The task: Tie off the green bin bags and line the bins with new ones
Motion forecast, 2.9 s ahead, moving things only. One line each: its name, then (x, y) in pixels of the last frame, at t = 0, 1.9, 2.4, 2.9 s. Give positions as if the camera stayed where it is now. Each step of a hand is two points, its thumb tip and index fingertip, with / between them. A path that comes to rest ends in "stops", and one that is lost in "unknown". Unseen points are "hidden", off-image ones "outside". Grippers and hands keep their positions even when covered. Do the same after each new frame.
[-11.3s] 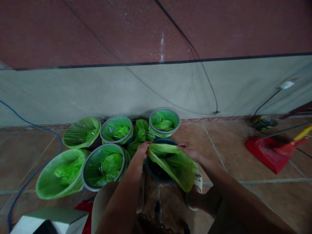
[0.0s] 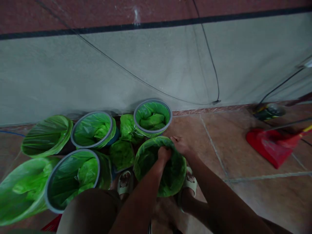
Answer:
grey bin rim ring: (153, 116) (153, 116) (156, 129) (161, 146)
left hand: (169, 150)/(170, 151) (129, 142)/(134, 145) (142, 152)/(143, 146) (128, 137)/(133, 138)
right hand: (171, 137)/(168, 141) (170, 136)/(173, 134) unknown

